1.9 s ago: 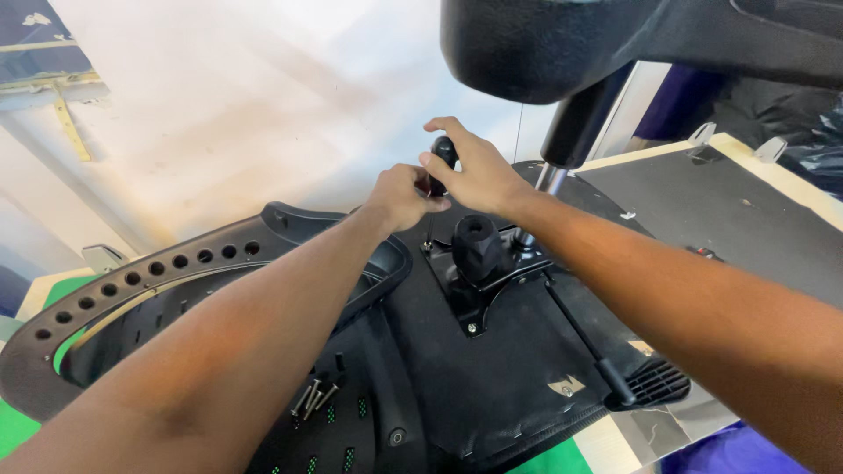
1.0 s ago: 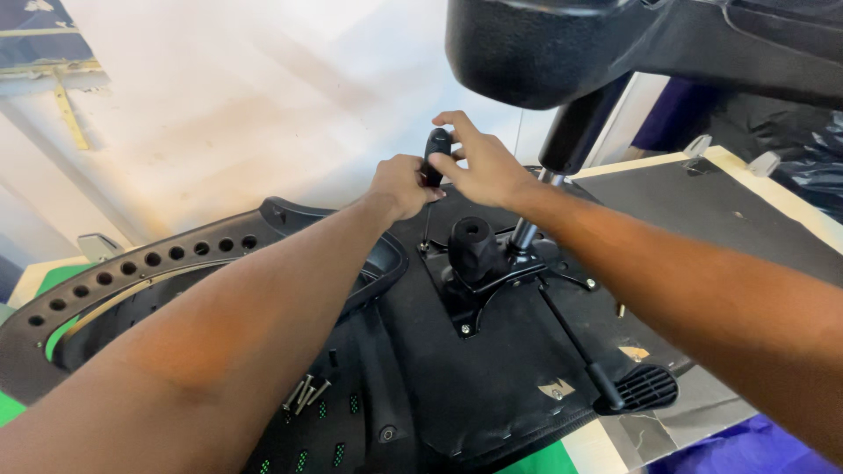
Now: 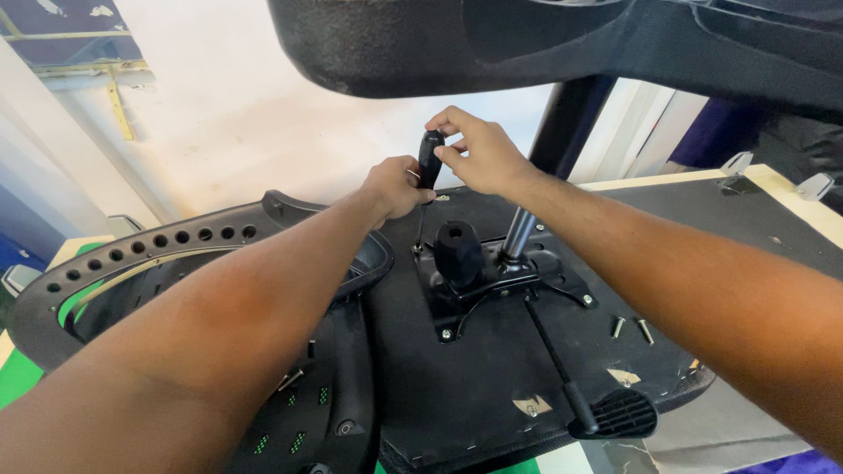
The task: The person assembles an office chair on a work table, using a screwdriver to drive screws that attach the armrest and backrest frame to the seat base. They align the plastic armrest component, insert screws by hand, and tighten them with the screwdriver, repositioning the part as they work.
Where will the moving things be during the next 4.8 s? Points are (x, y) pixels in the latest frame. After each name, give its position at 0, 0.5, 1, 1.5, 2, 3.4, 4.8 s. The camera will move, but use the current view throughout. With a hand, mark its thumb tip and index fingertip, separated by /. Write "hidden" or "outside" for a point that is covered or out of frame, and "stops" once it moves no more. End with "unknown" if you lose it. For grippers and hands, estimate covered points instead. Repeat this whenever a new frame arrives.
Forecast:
right hand: (442, 155)/(435, 133) (430, 144)/(429, 126) (424, 147)/(427, 128) (428, 145)/(435, 129) (437, 146)/(434, 122) (420, 145)/(427, 125) (413, 142)/(430, 125)

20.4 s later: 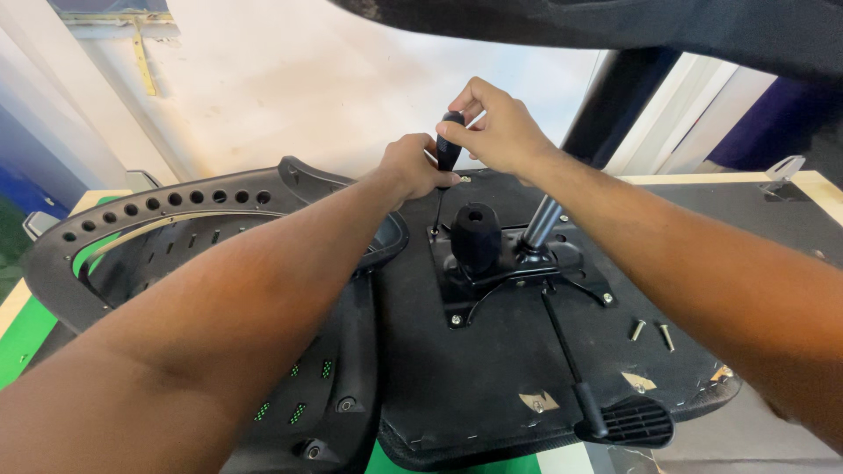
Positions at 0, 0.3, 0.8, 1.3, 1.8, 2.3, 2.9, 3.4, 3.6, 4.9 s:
right hand: (445, 130)/(456, 117) (444, 133)/(444, 111) (444, 128)/(441, 107) (437, 136)/(455, 117) (443, 131)/(450, 118) (450, 132)/(449, 109) (450, 129)/(448, 112) (447, 123)/(464, 114) (455, 124)/(460, 112) (447, 125)/(452, 116)

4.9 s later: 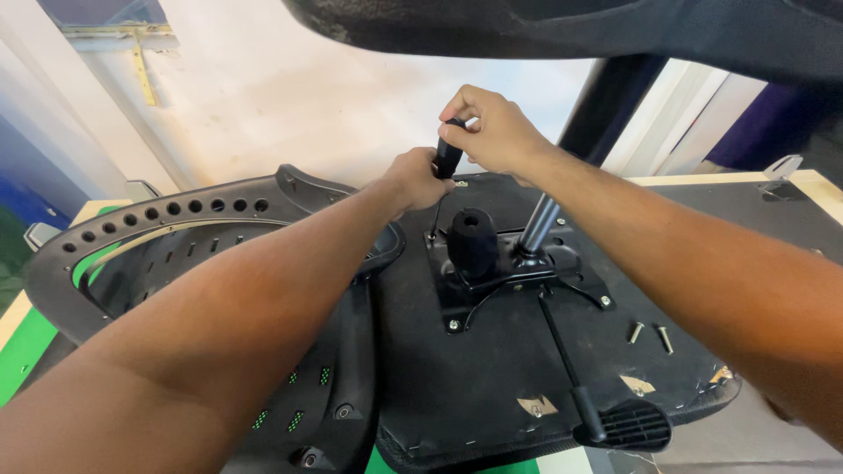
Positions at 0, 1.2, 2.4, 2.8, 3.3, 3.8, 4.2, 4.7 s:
right hand: (441, 132)/(446, 123) (446, 134)/(457, 121) (445, 137)/(457, 124) (450, 140)/(447, 120) (448, 141)/(445, 115) (439, 144)/(450, 122) (431, 147)/(447, 126) (436, 141)/(450, 123)

